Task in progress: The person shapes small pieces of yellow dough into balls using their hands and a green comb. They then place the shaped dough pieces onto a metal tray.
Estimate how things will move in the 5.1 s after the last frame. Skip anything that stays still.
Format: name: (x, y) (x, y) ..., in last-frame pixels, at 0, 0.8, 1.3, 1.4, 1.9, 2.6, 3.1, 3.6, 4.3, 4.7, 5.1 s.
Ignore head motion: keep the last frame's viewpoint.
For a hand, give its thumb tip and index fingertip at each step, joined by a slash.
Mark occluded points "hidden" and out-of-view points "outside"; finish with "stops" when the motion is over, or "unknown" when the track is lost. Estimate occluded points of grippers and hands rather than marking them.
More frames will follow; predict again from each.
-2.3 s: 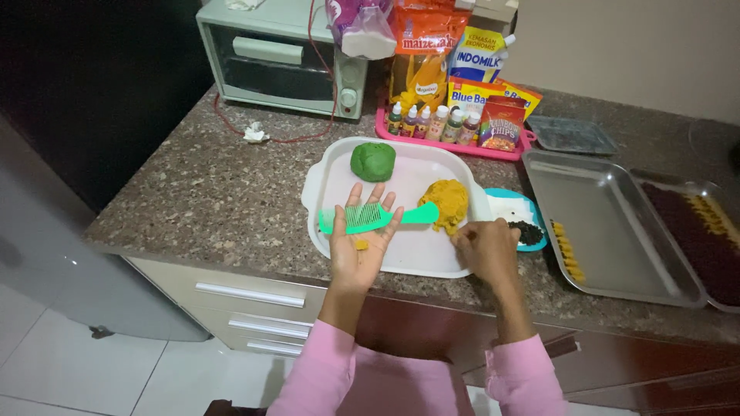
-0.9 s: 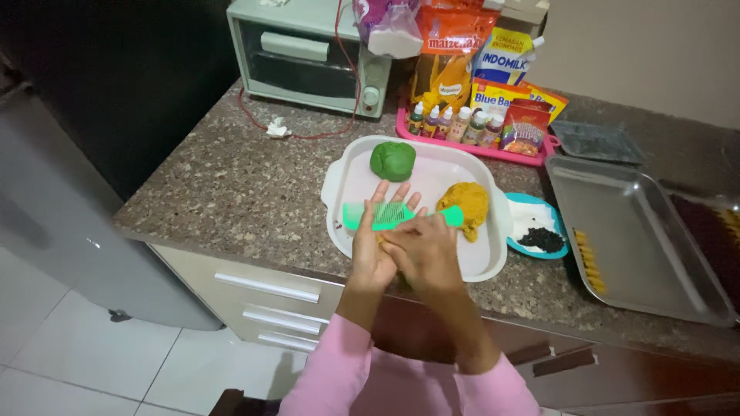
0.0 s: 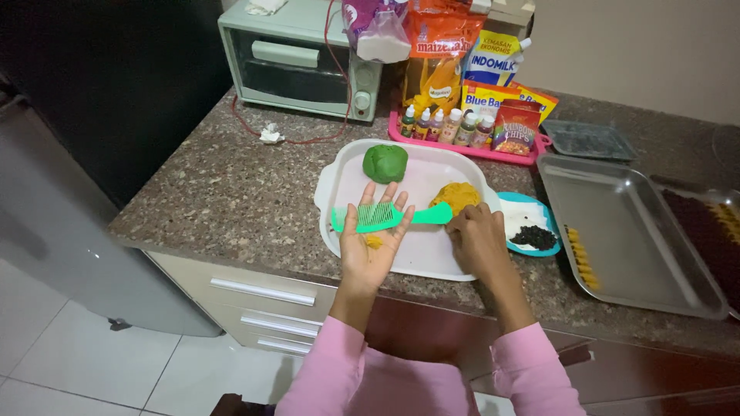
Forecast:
green plastic comb: (391, 217) (389, 219) (393, 221) (395, 219) (401, 221) (402, 218) (403, 221) (403, 218) (403, 220) (404, 221) (408, 226)
left hand: (350, 202)/(372, 183) (354, 202)/(373, 185) (359, 203)/(380, 186) (359, 202)/(382, 185) (364, 203)/(388, 186) (365, 200)/(392, 183) (369, 203)/(394, 186) (364, 201)/(392, 184) (367, 200)/(393, 185) (366, 199)/(399, 189) (358, 208)/(395, 188)
right hand: (453, 233)/(450, 234) (374, 239)/(372, 235) (370, 244)/(367, 240) (373, 241)/(371, 235) (388, 246)/(382, 231) (379, 249)/(379, 234) (379, 248)/(378, 237) (383, 240)/(379, 226) (378, 247)/(374, 240) (389, 195)/(376, 166) (315, 238)/(306, 186)

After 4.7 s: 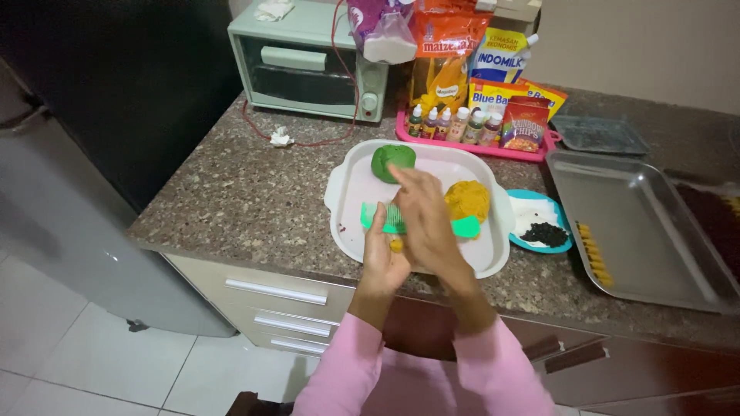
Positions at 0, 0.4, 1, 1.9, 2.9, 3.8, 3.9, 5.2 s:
green plastic comb: (416, 222) (420, 227) (422, 229) (446, 233) (404, 221) (411, 229) (415, 230) (428, 229)
small yellow dough piece: (395, 245) hidden hidden hidden (397, 248) (394, 220) (396, 221) hidden
left hand: (378, 201)/(410, 190) (369, 210)/(406, 190) (375, 215)/(382, 182) (359, 193)/(402, 173) (362, 200)/(405, 184) (383, 196)/(416, 187) (386, 202)/(416, 195) (386, 191)/(427, 185)
right hand: (402, 197)/(388, 169) (329, 241)/(319, 189) (365, 215)/(362, 172) (377, 195)/(381, 159) (413, 210)/(408, 184) (391, 157)/(394, 149) (401, 158)/(396, 146) (398, 177)/(402, 176)

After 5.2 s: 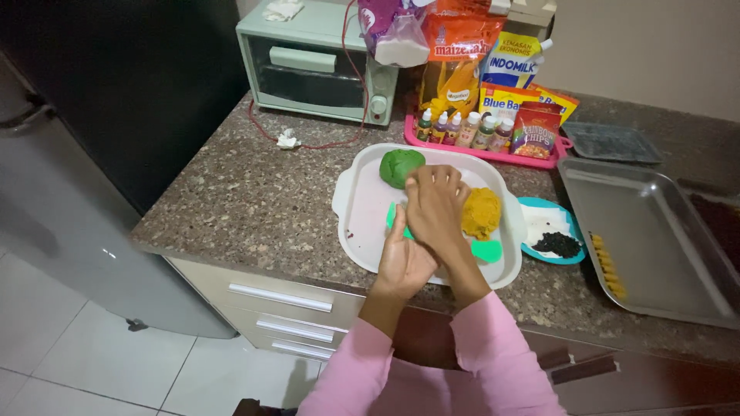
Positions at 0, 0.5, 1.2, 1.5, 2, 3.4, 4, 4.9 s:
green plastic comb: (439, 238) (441, 234) (437, 235) (439, 235) (443, 238) (465, 246) (470, 246) (474, 247)
small yellow dough piece: hidden (421, 217) (420, 219) (422, 217) (423, 220) (454, 228) stops
left hand: (398, 198)/(439, 193) (410, 203)/(439, 198) (408, 207)/(434, 198) (410, 207)/(436, 199) (410, 207)/(439, 200) (446, 216)/(469, 214) stops
right hand: (409, 184)/(412, 183) (426, 170)/(424, 165) (426, 226)/(427, 216) (423, 227)/(427, 212) (547, 230)/(542, 222) (456, 222)/(455, 219) (474, 230)/(464, 225) (528, 224)/(529, 224)

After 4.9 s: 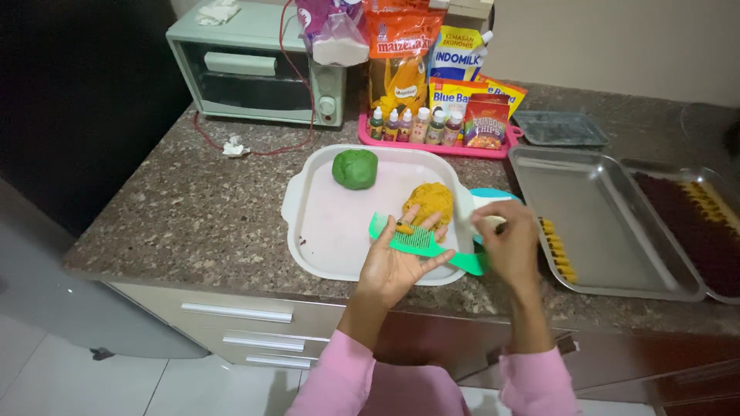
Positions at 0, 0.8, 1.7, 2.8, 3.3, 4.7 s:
green plastic comb: (424, 245) (423, 245) (452, 241) (483, 246) (481, 246) (365, 228)
small yellow dough piece: (405, 229) (399, 226) (437, 221) (541, 216) stops
left hand: (392, 215)/(419, 206) (388, 210)/(419, 217) (417, 207)/(448, 201) (449, 213)/(479, 208) (446, 214)/(476, 208) (325, 213)/(349, 195)
right hand: (474, 217)/(475, 217) (398, 232)/(401, 229) (437, 232)/(438, 217) (546, 216)/(540, 209) (546, 216)/(536, 210) (441, 243)/(443, 239)

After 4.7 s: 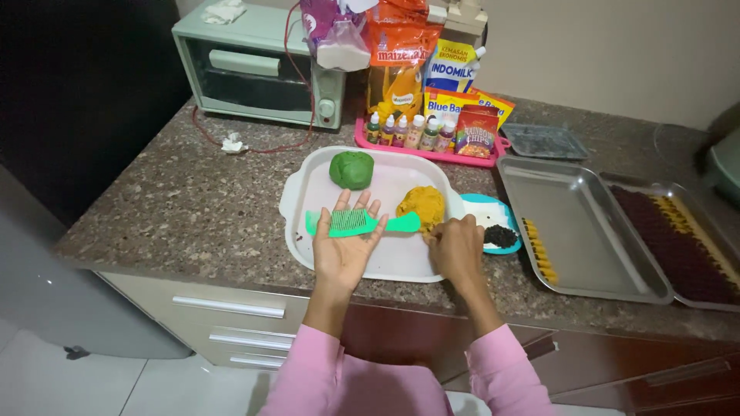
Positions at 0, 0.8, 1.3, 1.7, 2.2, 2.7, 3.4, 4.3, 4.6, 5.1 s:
right hand: (432, 241)/(434, 238) (420, 248)/(428, 248) (426, 252)/(424, 249) (445, 229)/(445, 226) (441, 231)/(443, 229) (444, 227)/(445, 226) (426, 253)/(424, 244) (435, 236)/(434, 231) (440, 231)/(437, 232) (434, 239)/(428, 237)

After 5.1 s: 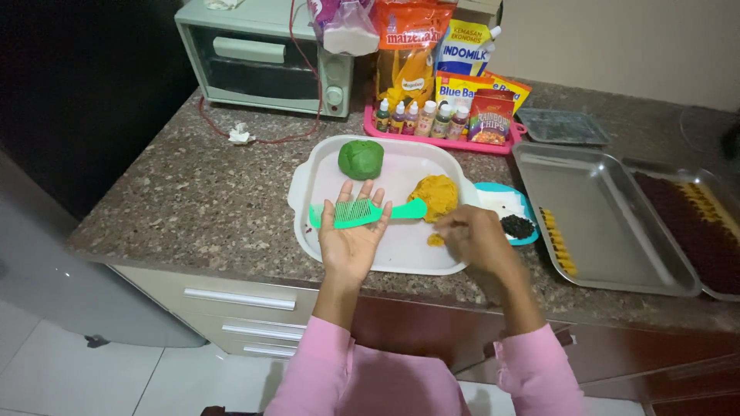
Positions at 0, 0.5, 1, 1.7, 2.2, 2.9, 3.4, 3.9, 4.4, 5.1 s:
right hand: (445, 233)/(438, 231) (428, 243)/(427, 239) (432, 235)/(429, 229) (429, 245)/(422, 240) (430, 248)/(422, 236) (433, 236)/(430, 231) (429, 239)/(423, 234) (428, 237)/(421, 231) (425, 239)/(418, 234) (429, 235)/(423, 225)

